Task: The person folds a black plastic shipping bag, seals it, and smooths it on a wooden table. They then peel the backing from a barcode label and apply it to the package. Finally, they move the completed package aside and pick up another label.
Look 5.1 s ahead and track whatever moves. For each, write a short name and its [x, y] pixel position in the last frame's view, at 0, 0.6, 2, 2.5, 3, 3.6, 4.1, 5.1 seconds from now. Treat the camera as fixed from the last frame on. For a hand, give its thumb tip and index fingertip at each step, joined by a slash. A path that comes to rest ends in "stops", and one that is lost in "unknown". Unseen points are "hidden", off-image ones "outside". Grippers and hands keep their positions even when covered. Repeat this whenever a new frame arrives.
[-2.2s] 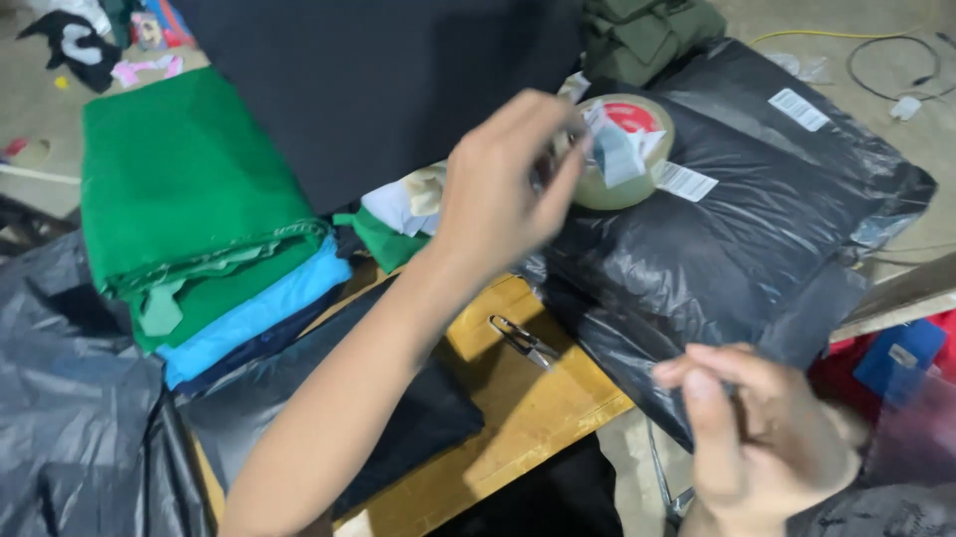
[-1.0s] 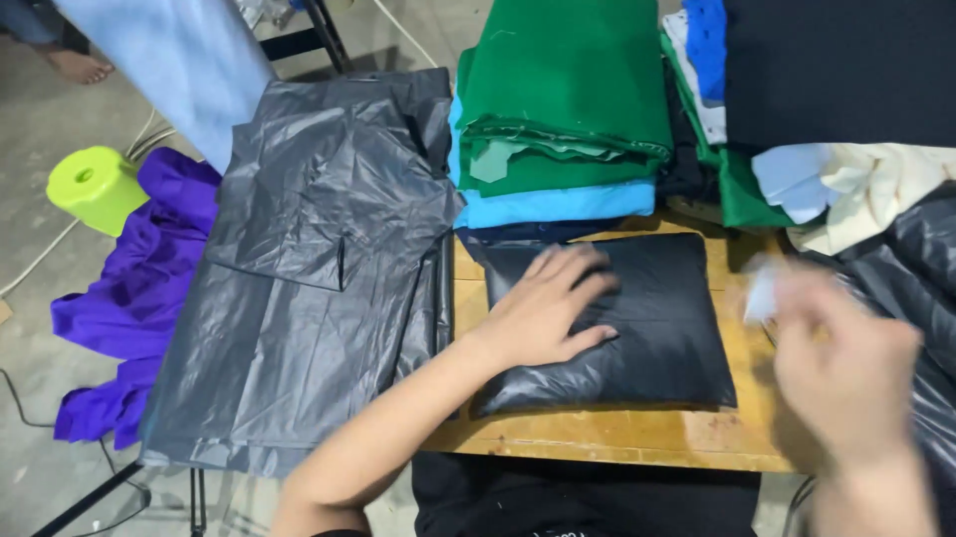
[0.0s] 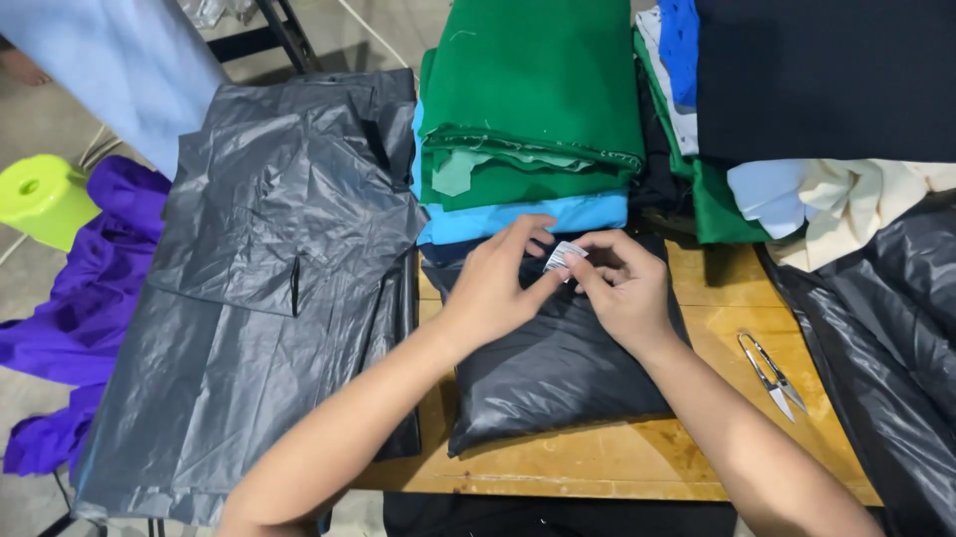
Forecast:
small white barcode label: [565, 258] [556, 258] [598, 240] [603, 235] [595, 243] [592, 241] [590, 244] [597, 251]
left hand: [562, 281]/[554, 224] [533, 252]/[539, 241] [595, 239]/[596, 222] [588, 238]/[599, 236] [588, 238]/[601, 229] [586, 235]/[598, 230] stops
right hand: [570, 258]/[572, 245] [563, 269]/[563, 244] [605, 242]/[605, 232] [609, 244]/[607, 235] [609, 242]/[603, 227] [597, 251]/[598, 230] stops

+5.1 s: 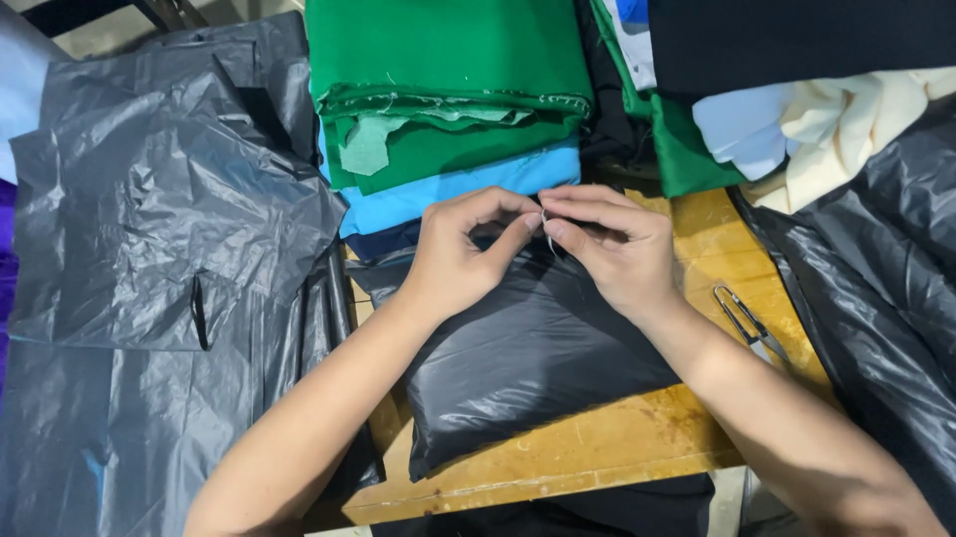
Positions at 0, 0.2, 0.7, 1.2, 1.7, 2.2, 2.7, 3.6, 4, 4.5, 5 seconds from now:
left hand: [535, 214]/[543, 210] [533, 211]/[545, 211] [536, 222]/[542, 221] [538, 221]/[545, 224] [537, 227]/[546, 228] stops
right hand: [546, 225]/[549, 200] [544, 224]/[547, 204] [543, 226]/[543, 213] [545, 227]/[547, 214] [546, 230]/[548, 218] stops

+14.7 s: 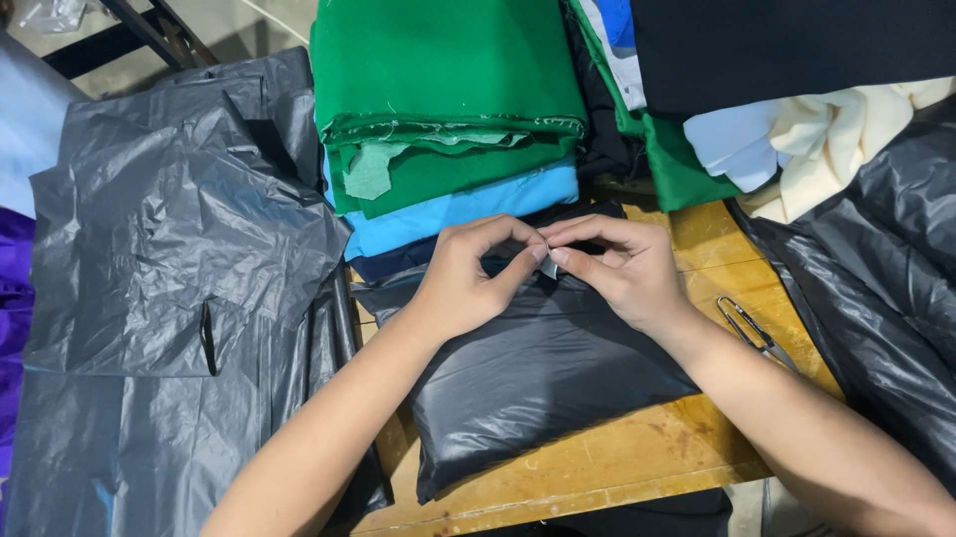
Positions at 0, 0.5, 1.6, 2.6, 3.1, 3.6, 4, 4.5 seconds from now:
left hand: [540, 241]/[548, 249] [540, 240]/[547, 248] [547, 255]/[546, 247] [549, 264]/[543, 258] stops

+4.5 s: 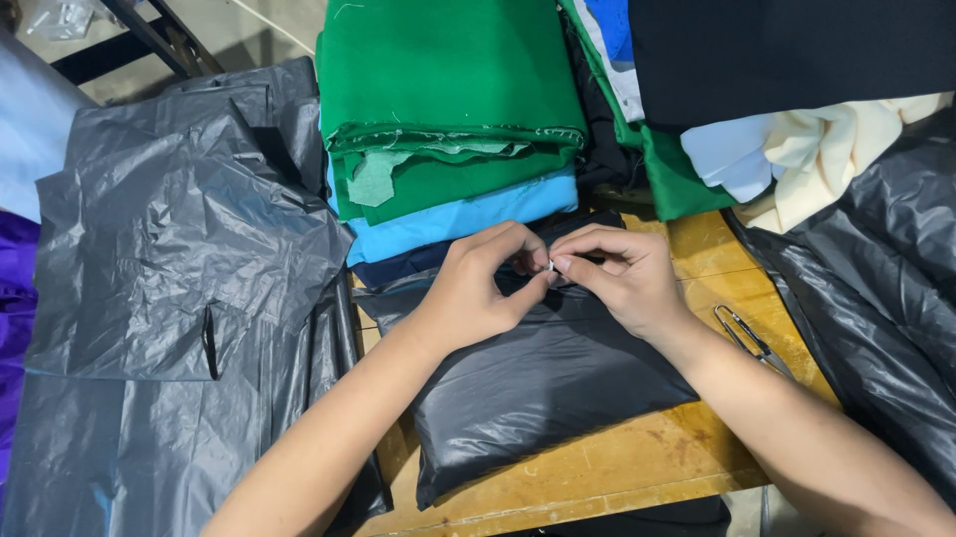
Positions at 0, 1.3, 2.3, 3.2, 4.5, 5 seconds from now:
small white barcode label: [551, 265] [548, 256] [549, 260] [558, 236] [559, 253] [550, 258]
left hand: [548, 273]/[543, 268] [547, 258]/[544, 260] [540, 259]/[546, 262] [522, 249]/[526, 255] [559, 253]/[538, 290] [545, 248]/[538, 289]
right hand: [558, 259]/[552, 254] [559, 258]/[551, 256] [560, 254]/[552, 255] [596, 225]/[590, 234] [567, 267]/[573, 222] [575, 254]/[571, 245]

